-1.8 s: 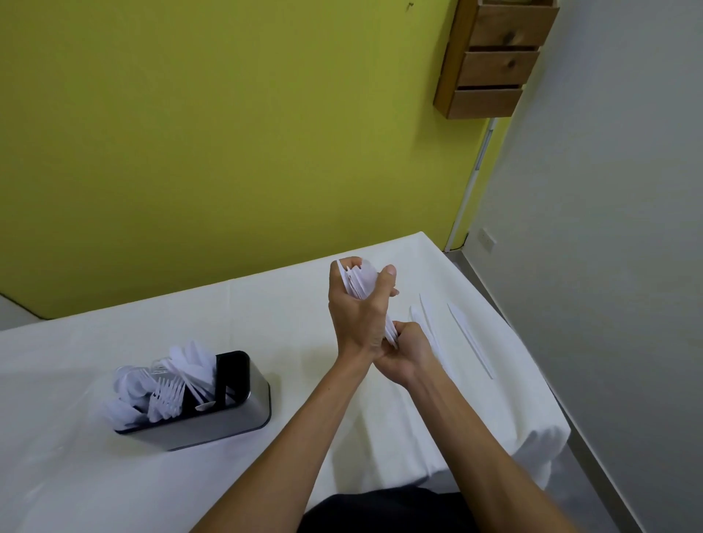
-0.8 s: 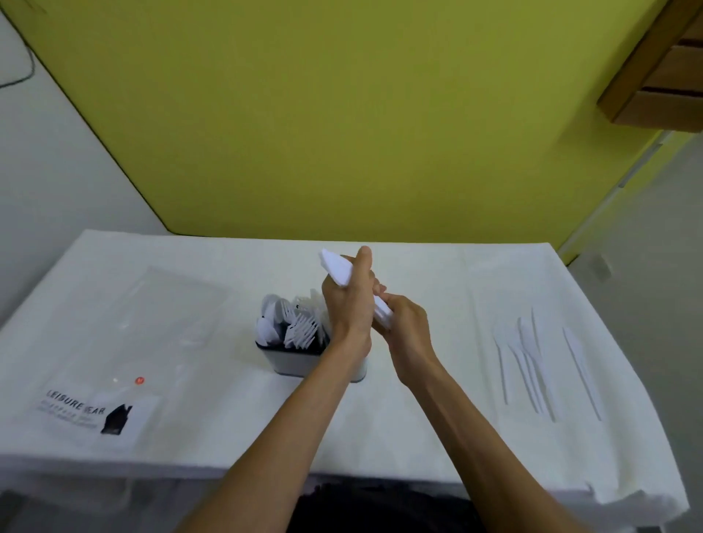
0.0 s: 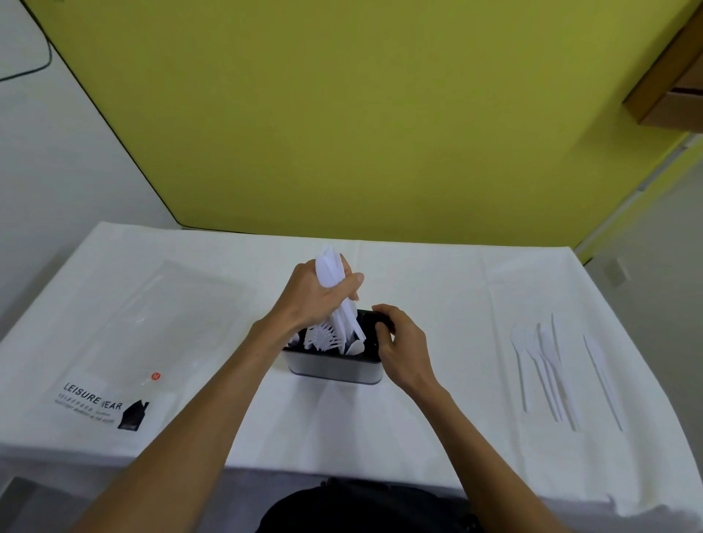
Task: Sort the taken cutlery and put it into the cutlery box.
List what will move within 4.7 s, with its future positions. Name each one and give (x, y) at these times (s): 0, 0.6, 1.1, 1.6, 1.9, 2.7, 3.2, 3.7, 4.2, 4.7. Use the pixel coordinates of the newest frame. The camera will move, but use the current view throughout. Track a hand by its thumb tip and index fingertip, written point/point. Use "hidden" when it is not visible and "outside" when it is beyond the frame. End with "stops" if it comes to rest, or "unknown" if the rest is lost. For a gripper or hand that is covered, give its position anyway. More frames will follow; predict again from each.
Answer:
bundle of white plastic knives: (339, 297) (348, 316) stops
small bunch of white plastic knives: (554, 374) (554, 374) (554, 374) (554, 374) (554, 374) (554, 374) (526, 360) (491, 358) (508, 351) (528, 330)
white plastic knife: (521, 368) (521, 368) (521, 368) (521, 368) (521, 368) (485, 369) (488, 380) hidden hidden hidden
left hand: (360, 275)/(349, 286) (379, 319)/(366, 270) (369, 316)/(362, 292) (396, 311)/(377, 271) (450, 310)/(441, 295) (505, 346)/(509, 354) (545, 350)/(520, 364) (513, 332)/(505, 343) (525, 327)/(519, 334) (572, 306)/(556, 321)
right hand: (384, 324)/(377, 308) (382, 322)/(368, 315) (385, 321)/(372, 310) (390, 315)/(377, 313) (468, 343)/(469, 332) (543, 382)/(543, 383) (530, 391)/(537, 395) (608, 400)/(622, 403) (531, 366)/(527, 372) (535, 360)/(520, 344)

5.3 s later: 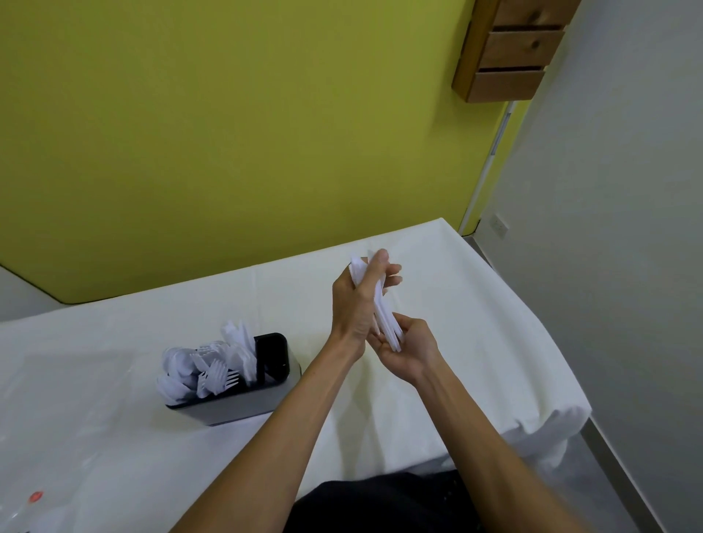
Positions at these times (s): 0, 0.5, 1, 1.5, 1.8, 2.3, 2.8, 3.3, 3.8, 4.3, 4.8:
small bunch of white plastic knives: (378, 303) (362, 309) (313, 315) (211, 319) (219, 328) (232, 350) hidden hidden hidden hidden (229, 359)
left hand: (384, 255)/(391, 270) (336, 266)/(365, 271) (280, 253)/(299, 281) (221, 247)/(219, 290) (254, 268)/(223, 311) (252, 309)/(243, 333) (256, 342)/(266, 321) (243, 338)/(250, 339) (241, 341)/(247, 342) (253, 345)/(262, 333) (115, 344)/(137, 338)
right hand: (388, 329)/(373, 317) (374, 339)/(356, 327) (323, 339)/(310, 324) (286, 335)/(273, 328) (279, 345)/(269, 331) (279, 342)/(266, 332) (279, 341)/(266, 333) (283, 340)/(266, 334) (281, 342)/(268, 336) (283, 342)/(262, 339) (228, 306)/(207, 296)

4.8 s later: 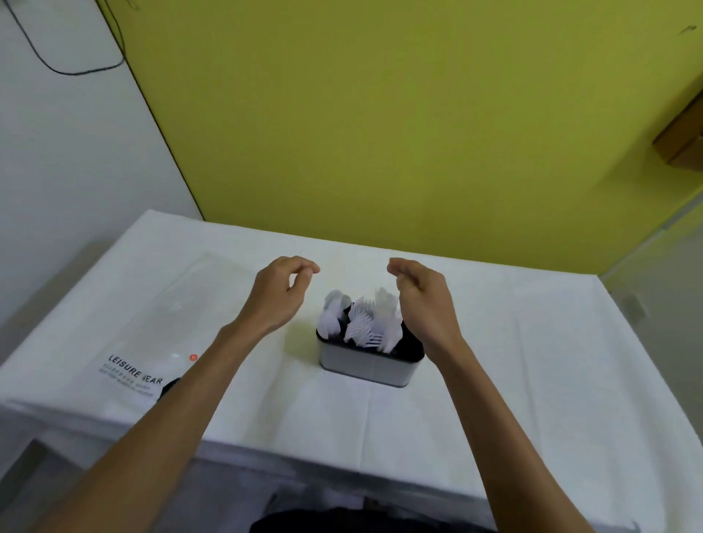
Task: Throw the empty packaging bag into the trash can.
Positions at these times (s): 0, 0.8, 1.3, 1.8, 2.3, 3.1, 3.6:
clear printed packaging bag: (185, 327) (185, 327) (196, 329) (228, 243) (461, 301) outside outside
left hand: (305, 271)/(319, 273) (135, 325)/(144, 323) (152, 316)/(164, 299) (167, 200)/(154, 196) (413, 226)/(400, 216) outside outside
right hand: (407, 277)/(390, 261) (207, 340)/(219, 329) (230, 317)/(233, 292) (276, 242)/(281, 245) (570, 356)/(570, 359) outside outside

